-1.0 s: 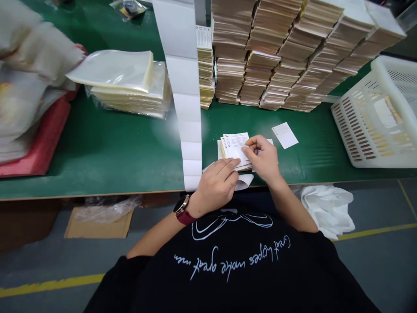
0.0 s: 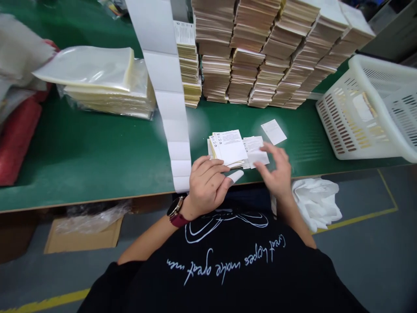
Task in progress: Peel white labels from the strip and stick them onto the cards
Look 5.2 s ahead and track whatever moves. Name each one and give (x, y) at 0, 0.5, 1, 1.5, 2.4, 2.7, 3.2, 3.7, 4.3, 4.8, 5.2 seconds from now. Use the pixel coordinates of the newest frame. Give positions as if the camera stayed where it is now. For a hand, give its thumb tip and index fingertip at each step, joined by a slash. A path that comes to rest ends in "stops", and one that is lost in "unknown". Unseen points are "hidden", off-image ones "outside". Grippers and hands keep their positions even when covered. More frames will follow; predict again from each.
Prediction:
white adhesive label: hidden (233, 179) (238, 148) (234, 153) (243, 152) (266, 148) hidden hidden hidden hidden hidden
white adhesive label: hidden hidden hidden hidden hidden hidden hidden (231, 177) (230, 151) (233, 154) (264, 145)
folded white printed card: (233, 146) (233, 146) (233, 146) (233, 146) (241, 146) (263, 144) (259, 151) (256, 150) hidden hidden hidden
folded white printed card: hidden hidden hidden hidden hidden (228, 147) (228, 147) (228, 147) (228, 147) (231, 147) (264, 137)
left hand: (227, 178)/(229, 181) (226, 177)/(232, 176) (225, 175)/(230, 173) (228, 172)/(229, 173) (227, 176)/(227, 180) (214, 169)/(218, 174) (214, 167)/(219, 175) (219, 176)/(228, 173) (220, 177)/(227, 176) stops
right hand: (253, 163)/(258, 146) (239, 175)/(238, 173) (244, 142)/(244, 144) (235, 145)/(240, 138) (249, 142)/(251, 145) (270, 141)/(271, 140) (255, 155)/(262, 139) (242, 172)/(241, 176) (235, 145)/(235, 147) (233, 145)/(241, 146) (266, 138)/(266, 139)

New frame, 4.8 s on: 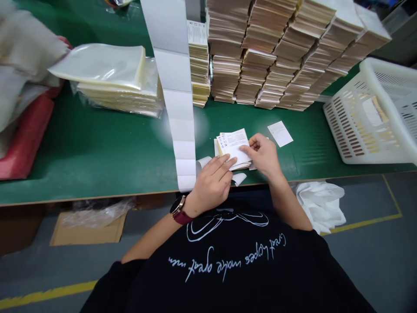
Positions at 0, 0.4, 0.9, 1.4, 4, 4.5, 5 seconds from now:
long white label strip: (184, 139) (182, 138) (181, 137) (179, 134) (136, 135) (130, 165) (221, 125)
white adhesive label: (240, 155) (270, 147) hidden hidden hidden hidden hidden
folded white printed card: (238, 148) (270, 139) (259, 160) (303, 135) (291, 138) stops
left hand: (228, 179)/(235, 178) (229, 179)/(234, 180) (230, 179)/(234, 178) (229, 180)/(235, 180) (167, 208)/(177, 198) (153, 239)/(157, 224) (238, 169)/(241, 159)
right hand: (240, 146)/(248, 148) (274, 140)/(273, 141) (249, 180)/(245, 150) (290, 146)/(297, 122) (298, 192)/(294, 196) (244, 200)/(236, 192) (251, 184)/(251, 181)

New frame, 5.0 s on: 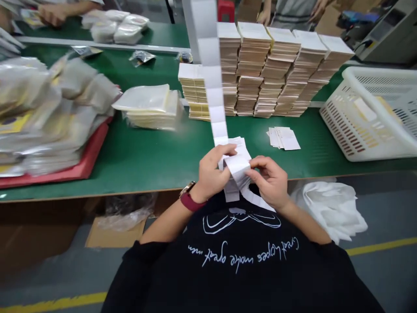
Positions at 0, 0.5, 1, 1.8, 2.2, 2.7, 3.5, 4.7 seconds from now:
long white label strip: (220, 129) (206, 140) (203, 144) (211, 143) (195, 150) (196, 149) (198, 144) (199, 146)
white adhesive label: (240, 163) (221, 164) (227, 168) (240, 134) (240, 135) (293, 121) (243, 134) hidden
white adhesive label: hidden hidden hidden (225, 168) (228, 170) (273, 146) (237, 156) (259, 160)
left hand: (235, 161)/(237, 154) (222, 171)/(221, 160) (230, 171)/(216, 182) (226, 174)/(222, 165) (226, 169)/(218, 181) (229, 178)/(225, 186) (228, 171)/(233, 173) (227, 176)/(231, 179)
right hand: (246, 173)/(246, 171) (228, 172)/(231, 168) (236, 160)/(238, 161) (227, 175)/(239, 145) (234, 171)/(241, 144) (270, 144)/(287, 135) (243, 150)/(245, 138) unknown

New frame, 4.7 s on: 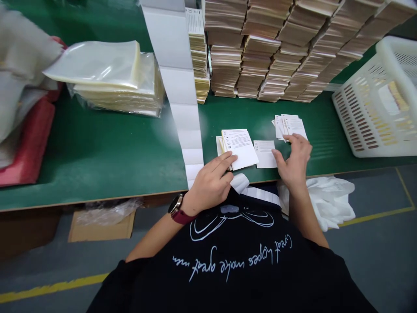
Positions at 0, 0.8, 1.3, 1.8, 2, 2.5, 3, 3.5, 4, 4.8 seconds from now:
long white label strip: (190, 139) (190, 140) (191, 140) (191, 141) (192, 142) (194, 143) (205, 142) (192, 150) (192, 152) (186, 143)
white adhesive label: hidden (242, 155) (243, 157) (249, 156) (253, 156) hidden hidden hidden hidden hidden
white adhesive label: hidden hidden hidden hidden hidden hidden (249, 186) (280, 162) (259, 145) (302, 134)
white adhesive label: hidden hidden hidden hidden hidden hidden hidden hidden (246, 184) (277, 160)
folded white printed card: (242, 149) (242, 149) (242, 149) (248, 148) (254, 148) (273, 154) stops
left hand: (227, 178)/(231, 181) (228, 177)/(232, 178) (229, 177)/(234, 176) (229, 178)/(235, 178) (231, 178)/(235, 178) (233, 176)/(236, 182) (238, 184)/(251, 179) (240, 173)/(238, 183) (237, 179)/(249, 178) (236, 176)/(241, 179)

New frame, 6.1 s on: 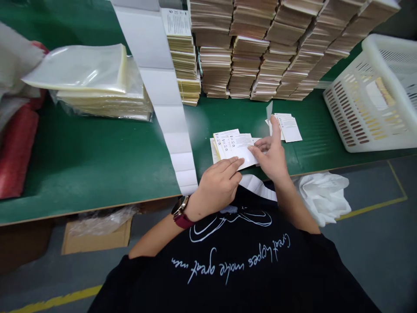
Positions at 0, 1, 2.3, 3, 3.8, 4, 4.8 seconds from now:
long white label strip: (177, 141) (179, 144) (179, 146) (185, 152) (181, 155) (182, 154) (179, 149)
white adhesive label: (269, 110) (240, 157) hidden hidden hidden hidden hidden
white adhesive label: hidden hidden (248, 176) (281, 189) (239, 154) (248, 168) (248, 131)
white adhesive label: hidden hidden hidden hidden (236, 186) (240, 185) (244, 158)
folded white printed card: (244, 150) hidden (266, 149) (266, 149) (266, 149) (266, 149) hidden
left hand: (236, 177)/(238, 180) (231, 179)/(233, 180) (241, 181)/(239, 177) (235, 181)/(235, 186) (229, 181)/(235, 184) (226, 180)/(231, 182) (234, 181)/(239, 177)
right hand: (250, 148)/(269, 119) (245, 150)/(245, 152) (256, 175)/(252, 168) (288, 184)/(289, 181) (246, 182)/(248, 170) (253, 186)/(260, 186) (250, 150)/(257, 133)

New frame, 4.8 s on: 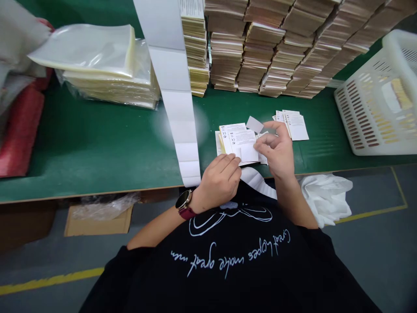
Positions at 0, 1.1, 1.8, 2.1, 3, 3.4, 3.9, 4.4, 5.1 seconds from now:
white adhesive label: (255, 125) (285, 105) (306, 120) (292, 106) (277, 103) (358, 95) (359, 92) (294, 113) (255, 148)
white adhesive label: (249, 153) (259, 153) (285, 151) (270, 144) (294, 141) (306, 139) (318, 140) hidden hidden
folded white and yellow card: (245, 146) (258, 144) (284, 144) (270, 135) (251, 141) (290, 130) (307, 130) (274, 144) hidden
left hand: (237, 175)/(243, 172) (232, 174)/(236, 174) stops
right hand: (256, 145)/(264, 128) (268, 140)/(288, 116) (295, 139)/(314, 128) (283, 128)/(299, 114) (265, 136)/(274, 113) (325, 128)/(373, 107) (338, 123)/(369, 102) (281, 148)/(289, 124) (259, 140)/(261, 140)

